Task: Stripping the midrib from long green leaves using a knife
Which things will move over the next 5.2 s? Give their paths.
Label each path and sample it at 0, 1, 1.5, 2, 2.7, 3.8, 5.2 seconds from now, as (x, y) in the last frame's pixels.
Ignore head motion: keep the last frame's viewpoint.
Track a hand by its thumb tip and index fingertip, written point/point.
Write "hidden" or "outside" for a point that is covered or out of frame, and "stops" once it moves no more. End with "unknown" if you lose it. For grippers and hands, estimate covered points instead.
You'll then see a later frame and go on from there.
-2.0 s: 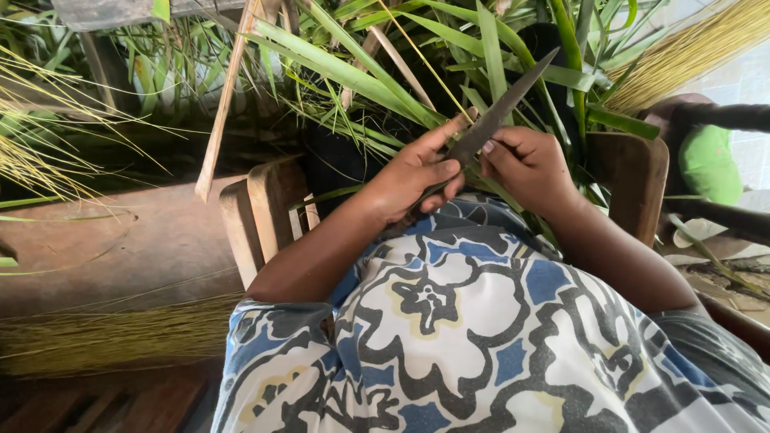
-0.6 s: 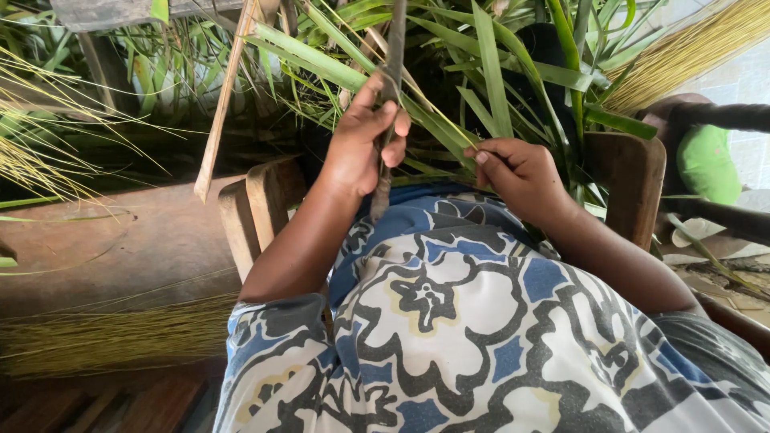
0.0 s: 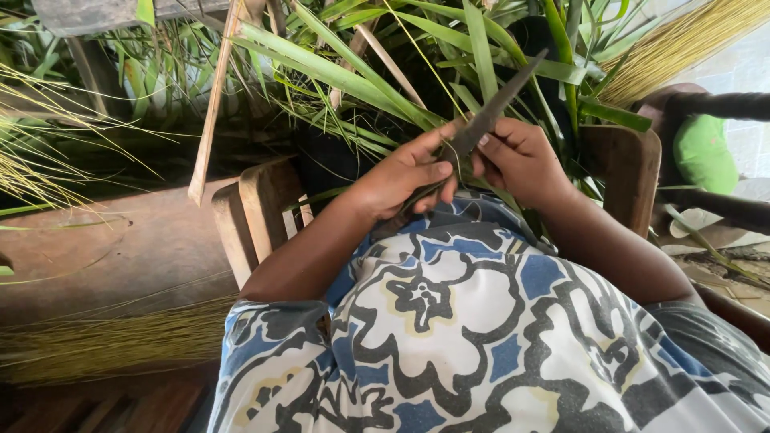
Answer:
long dark knife: (468, 136) (448, 125) (416, 107) (374, 79) (391, 93) (469, 136) (389, 86)
thin yellow leaf midrib: (423, 60) (412, 61) (401, 66) (389, 64) (417, 53) (415, 58) (394, 65)
left hand: (452, 164)/(466, 110) (434, 150)/(444, 100) (411, 134)/(417, 77) (374, 106)/(373, 52) (391, 123)/(394, 61) (450, 169)/(459, 115) (387, 108)/(383, 59)
right hand: (478, 136)/(472, 147) (480, 142)/(467, 142) (476, 148)/(460, 148) (476, 150)/(458, 156) (481, 144)/(463, 148) (478, 133)/(473, 124) (470, 147)/(474, 140)

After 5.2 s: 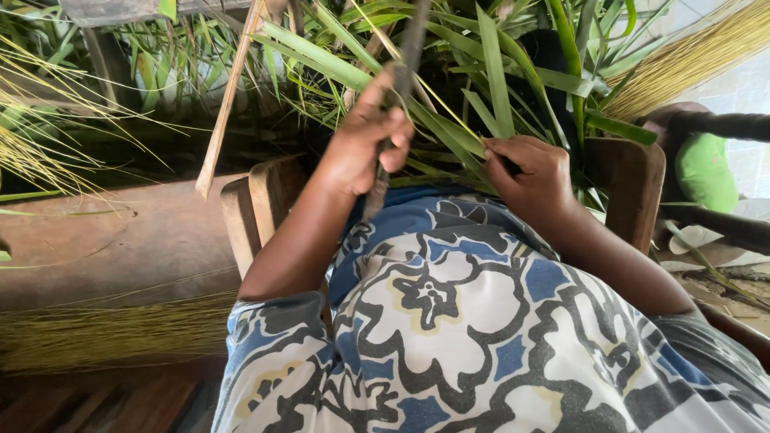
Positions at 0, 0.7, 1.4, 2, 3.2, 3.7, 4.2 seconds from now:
long dark knife: (402, 90) (448, 117) (478, 141) (455, 128) (481, 150) (463, 133) (443, 123)
thin yellow leaf midrib: (408, 70) (401, 52) (415, 67) (412, 66) (447, 64) (440, 67) (439, 71)
left hand: (399, 112)/(397, 63) (437, 146)/(446, 99) (456, 172)/(470, 123) (442, 153)/(451, 100) (462, 177)/(481, 121) (455, 157)/(464, 103) (440, 141)/(445, 89)
right hand: (478, 154)/(483, 147) (497, 137)/(487, 121) (493, 145)/(493, 143) (490, 142)/(493, 141) (507, 133)/(494, 148) (496, 140)/(487, 146) (493, 142)/(485, 144)

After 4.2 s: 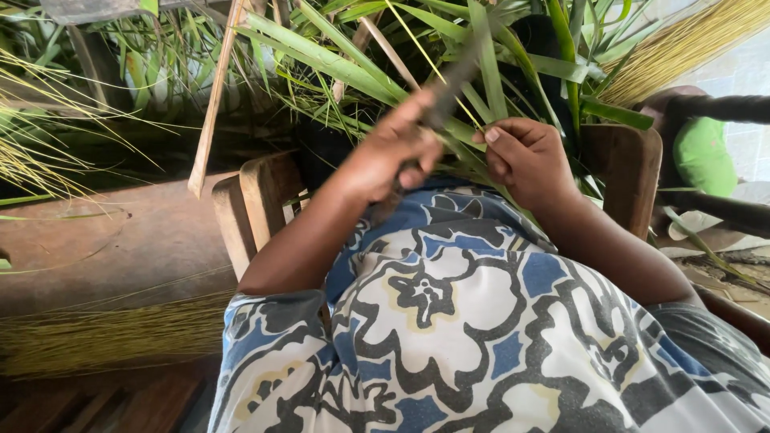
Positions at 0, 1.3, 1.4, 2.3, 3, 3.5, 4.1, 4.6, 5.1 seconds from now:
long dark knife: (436, 115) (447, 129) (468, 150) (427, 109) (417, 104) (409, 104) (442, 124) (395, 93) (450, 130)
thin yellow leaf midrib: (430, 61) (588, 195) (593, 202) (588, 202) (601, 171) (567, 198) (479, 124) (461, 126) (475, 126)
left hand: (433, 134)/(437, 80) (434, 152)/(447, 100) (450, 170)/(474, 120) (428, 130)/(423, 69) (417, 124)/(417, 68) (415, 130)/(415, 64) (433, 149)/(443, 98) (399, 114)/(386, 53) (446, 153)/(459, 105)
right hand: (487, 133)/(479, 135) (509, 128)/(485, 131) (506, 128)/(486, 143) (506, 139)/(480, 147) (513, 117)/(499, 126) (483, 136)/(471, 138) (482, 138)/(480, 131) (478, 147)/(470, 143) (481, 137)/(479, 134)

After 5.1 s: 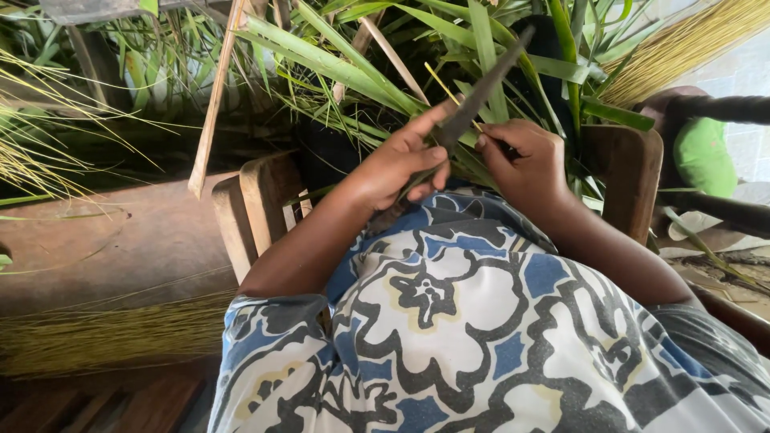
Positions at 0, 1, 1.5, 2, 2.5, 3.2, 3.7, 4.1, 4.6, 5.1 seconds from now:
long dark knife: (450, 130) (448, 129) (443, 125) (401, 96) (452, 129) (390, 90) (445, 124) (444, 124) (447, 127) (406, 100)
thin yellow leaf midrib: (475, 125) (471, 119) (470, 121) (462, 120) (451, 105) (515, 125) (537, 87) (555, 53) (399, 50) (375, 54)
left hand: (446, 152)/(459, 104) (445, 149)/(442, 91) (440, 144)/(447, 95) (409, 111)/(394, 61) (443, 153)/(448, 101) (397, 106)/(386, 56) (440, 148)/(440, 102) (441, 143)/(442, 99) (438, 143)/(446, 98) (407, 115)/(411, 74)
right hand: (481, 136)/(479, 134) (478, 132)/(481, 127) (480, 128)/(479, 124) (480, 138)/(476, 129) (483, 131)/(480, 118) (496, 122)/(486, 126) (478, 136)/(486, 114) (506, 119)/(515, 106) (469, 144)/(470, 131) (469, 142)/(485, 112)

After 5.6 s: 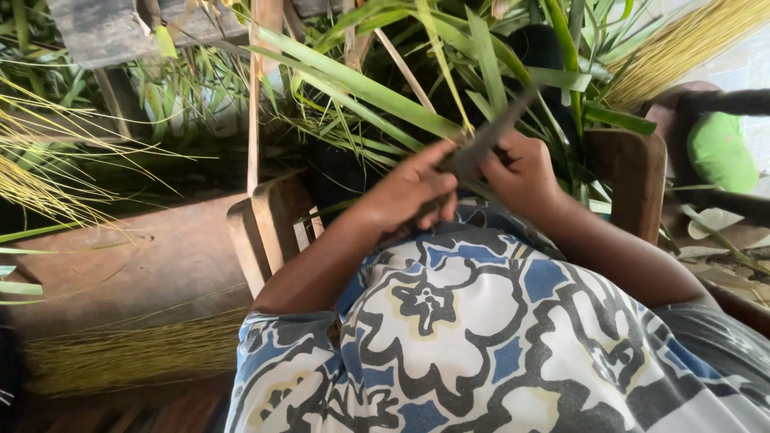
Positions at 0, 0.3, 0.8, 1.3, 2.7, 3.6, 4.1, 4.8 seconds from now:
long dark knife: (464, 160) (464, 160) (422, 136) (431, 141) (434, 146) (434, 144) (452, 159) (411, 130)
thin yellow leaf midrib: (440, 58) (405, 51) (361, 33) (383, 31) (387, 48) (390, 45) (395, 61) (392, 56)
left hand: (452, 179)/(459, 129) (451, 181)/(462, 138) (418, 152)/(424, 103) (428, 155)/(435, 111) (432, 155)/(439, 114) (432, 155)/(438, 117) (445, 181)/(451, 122) (414, 141)/(416, 96)
right hand: (479, 140)/(484, 159) (476, 145)/(477, 153) (476, 158)/(476, 156) (474, 173)/(476, 168) (481, 165)/(479, 160) (478, 166)/(477, 167) (482, 159)/(476, 159) (487, 161)/(479, 167)

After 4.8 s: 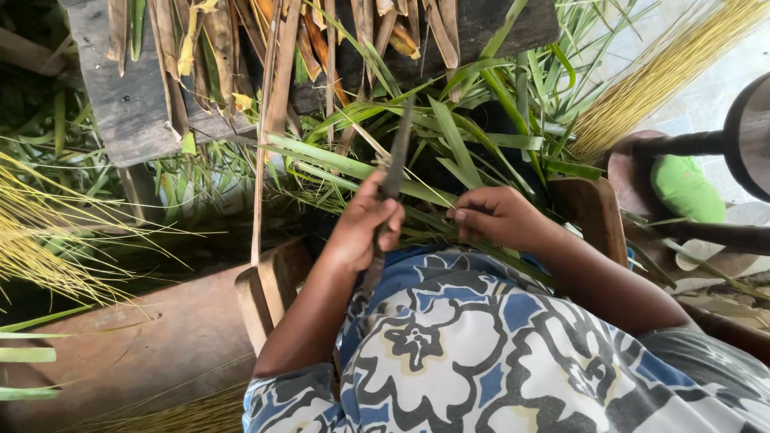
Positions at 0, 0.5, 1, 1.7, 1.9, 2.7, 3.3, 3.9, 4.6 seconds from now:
long dark knife: (389, 192) (402, 203) (411, 205) (360, 179) (316, 165) (420, 213) (355, 176) (309, 163) (437, 217)
thin yellow leaf midrib: (367, 137) (376, 148) (370, 149) (368, 165) (383, 163) (367, 151) (367, 162) (375, 149) (369, 142)
left hand: (392, 201)/(389, 165) (415, 215)/(418, 200) (404, 216)/(411, 173) (356, 187)/(351, 154) (314, 171)/(306, 150) (417, 227)/(426, 181) (356, 190)/(348, 147) (310, 169)/(295, 134) (429, 234)/(440, 187)
right hand: (457, 212)/(451, 218) (450, 216)/(443, 218) (452, 218)/(444, 215) (483, 227)/(489, 224) (490, 198)/(497, 198) (448, 209)/(449, 201) (459, 211)/(459, 202) (490, 184)/(491, 176) (449, 203)/(455, 198)

